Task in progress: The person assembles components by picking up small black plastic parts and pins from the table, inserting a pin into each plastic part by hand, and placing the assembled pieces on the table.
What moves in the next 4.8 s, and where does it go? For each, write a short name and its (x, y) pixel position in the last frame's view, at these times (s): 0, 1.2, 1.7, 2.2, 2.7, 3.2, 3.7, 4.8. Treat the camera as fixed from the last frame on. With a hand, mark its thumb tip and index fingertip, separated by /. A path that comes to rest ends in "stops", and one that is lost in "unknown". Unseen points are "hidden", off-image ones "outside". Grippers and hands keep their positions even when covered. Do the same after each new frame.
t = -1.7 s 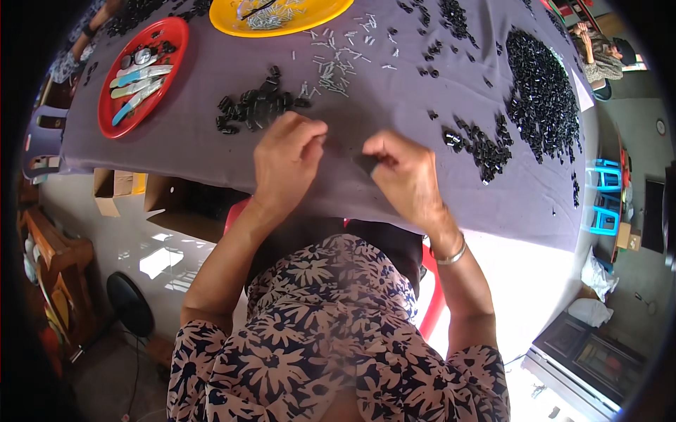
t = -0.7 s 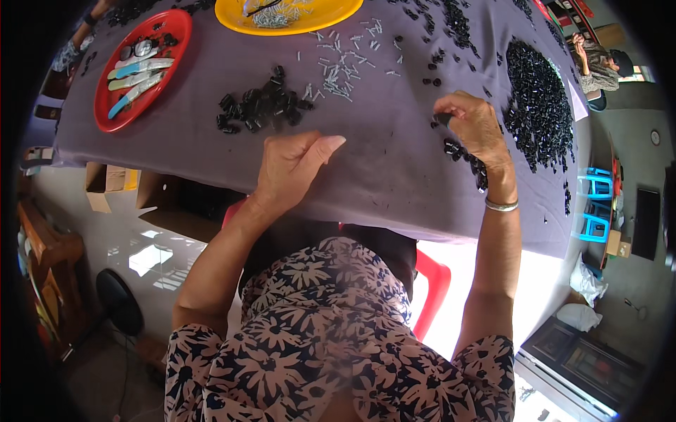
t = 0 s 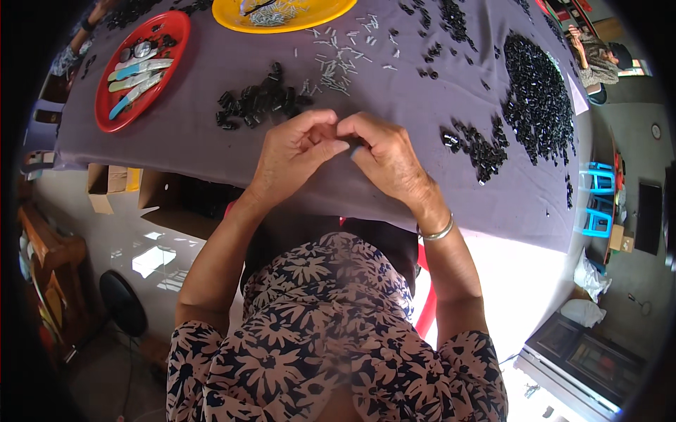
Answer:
right hand: (361, 145)/(344, 133) (397, 113)/(386, 107) (369, 132)/(357, 123) (361, 128)/(351, 115) (360, 135)/(345, 116) (356, 137)/(335, 117) (477, 143)/(464, 126) (371, 128)/(362, 117)

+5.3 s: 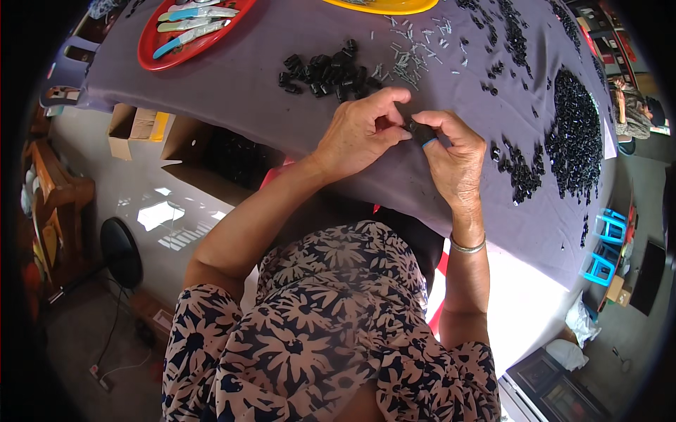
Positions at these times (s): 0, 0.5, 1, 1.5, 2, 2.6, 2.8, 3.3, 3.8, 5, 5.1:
left hand: (403, 136)/(406, 100) (405, 137)/(411, 93) (397, 141)/(416, 108) (392, 142)/(409, 96) (390, 143)/(410, 102) (382, 119)/(386, 110) (361, 104)/(369, 89) (370, 105)/(380, 93) (405, 154)/(410, 121) (398, 136)/(405, 131) (397, 137)/(402, 132)
right hand: (424, 129)/(419, 117) (429, 130)/(420, 116) (421, 145)/(409, 133) (419, 141)/(406, 131) (413, 142)/(404, 137) (439, 132)/(432, 135) (477, 144)/(468, 135) (492, 101)/(481, 80) (430, 144)/(422, 130) (639, 231)/(623, 239) (633, 239)/(620, 246)

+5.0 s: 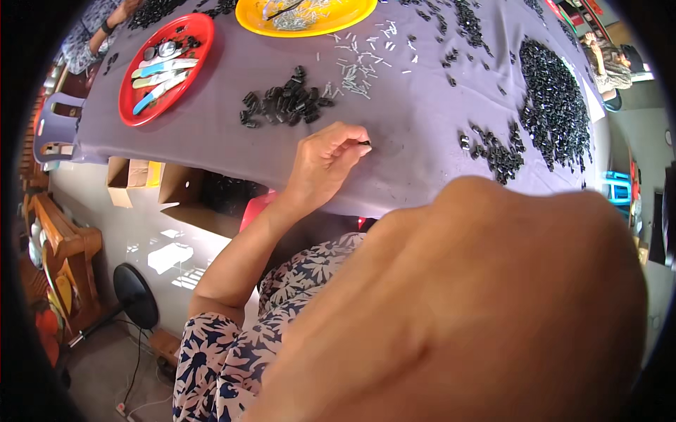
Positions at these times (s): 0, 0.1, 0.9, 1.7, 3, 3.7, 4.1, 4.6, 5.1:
small black plastic part: (365, 142) (363, 142) (365, 138) (358, 131) (360, 135) (355, 135) (351, 135) (362, 138) (366, 135)
small grey pin: hidden hidden hidden (374, 116) hidden hidden (359, 134) (369, 136) (373, 132)
left hand: (358, 147)/(363, 141) (357, 148)/(360, 143) (363, 144)/(361, 135) (358, 138)/(354, 128) (357, 142)/(357, 132) (351, 140)/(348, 131) (353, 141)/(354, 131) (363, 145)/(361, 134) (364, 144)/(366, 130)
right hand: (634, 181)/(618, 196) (630, 192)/(617, 204) (408, 109)/(407, 108) (383, 117)/(378, 111) (378, 134)/(360, 116) (373, 134)/(360, 119) (435, 138)/(420, 120) (477, 148)/(466, 135) (469, 145)/(469, 139)

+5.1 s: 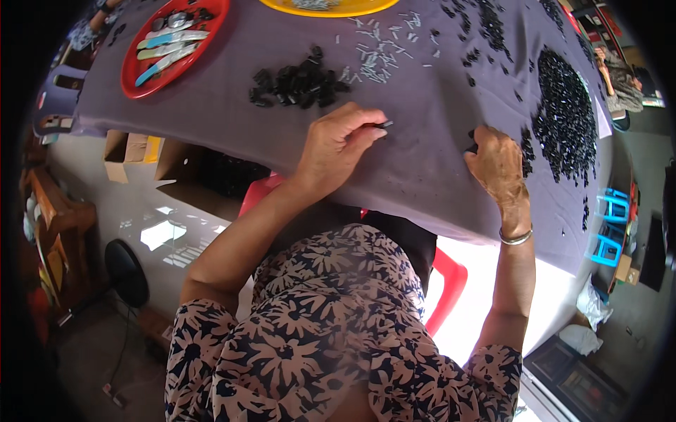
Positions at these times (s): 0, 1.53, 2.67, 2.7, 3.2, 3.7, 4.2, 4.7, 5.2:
small black plastic part: (381, 126) (380, 130) hidden hidden (368, 146) hidden hidden hidden hidden
small black plastic part: hidden (389, 126) hidden hidden (375, 145) hidden hidden hidden hidden
left hand: (378, 134)/(382, 120) (379, 136)/(373, 101) (370, 147)/(382, 99) (370, 147)/(383, 99) (373, 149)/(384, 102) (370, 145)/(384, 113) (336, 104)/(338, 90) (333, 106)/(335, 85) (349, 124)/(362, 114)
right hand: (480, 147)/(481, 141) (400, 136)/(390, 118) (397, 153)/(382, 140) (395, 153)/(382, 140) (382, 143)/(386, 139) (388, 144)/(380, 137) (357, 74)/(342, 63) (462, 116)/(450, 101) (518, 152)/(512, 137)

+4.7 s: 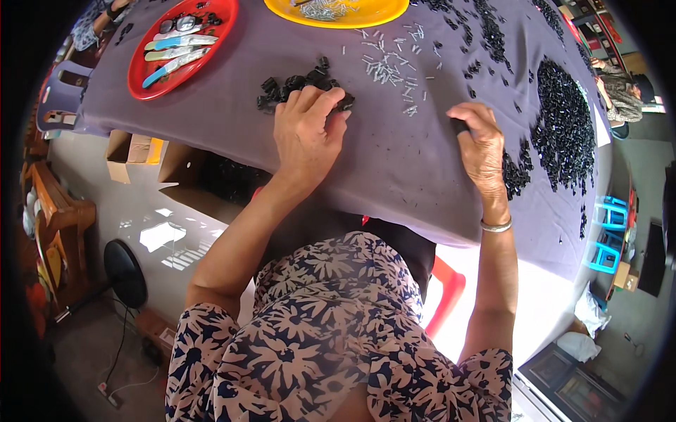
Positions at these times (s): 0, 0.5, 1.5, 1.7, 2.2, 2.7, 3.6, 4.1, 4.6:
left hand: (340, 115)/(343, 95) (355, 133)/(369, 124) (373, 139)/(373, 129) (371, 135)/(372, 130) (373, 141)/(373, 129) (374, 140)/(375, 133) (374, 143)/(376, 131) (379, 143)/(379, 132) (383, 160)/(389, 140)
right hand: (465, 128)/(454, 114) (519, 164)/(513, 149) (490, 83)/(487, 68) (472, 69)/(480, 50) (450, 118)/(448, 96) (484, 167)/(498, 130) (486, 141)/(479, 123) (481, 130)/(476, 117) (403, 159)/(398, 147)

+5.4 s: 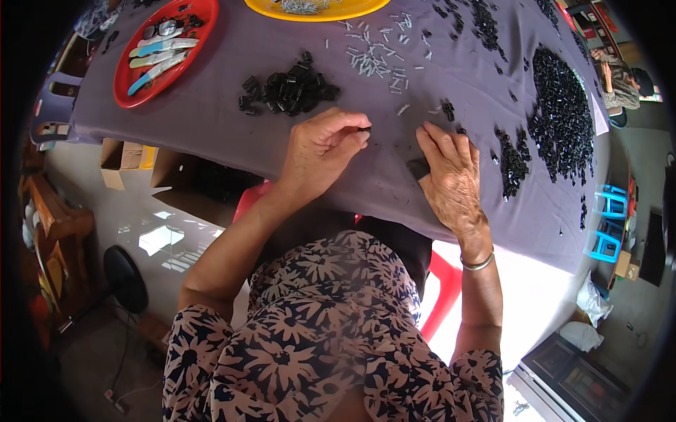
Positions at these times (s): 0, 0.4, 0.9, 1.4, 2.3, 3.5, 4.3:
small black plastic part: (365, 130) (362, 126) (375, 132) (380, 129) (380, 125) stops
left hand: (366, 137)/(370, 124) (361, 133)/(366, 121) (369, 136)/(372, 128) (375, 136)/(378, 129) (375, 130)/(379, 123) (372, 122)/(377, 116) (376, 123)/(380, 119)
right hand: (436, 170)/(424, 132) (471, 138)/(467, 122) (454, 119)/(448, 111) (402, 130)/(393, 120) (393, 129)/(392, 118) (391, 129)/(392, 112) (393, 126)/(388, 111)

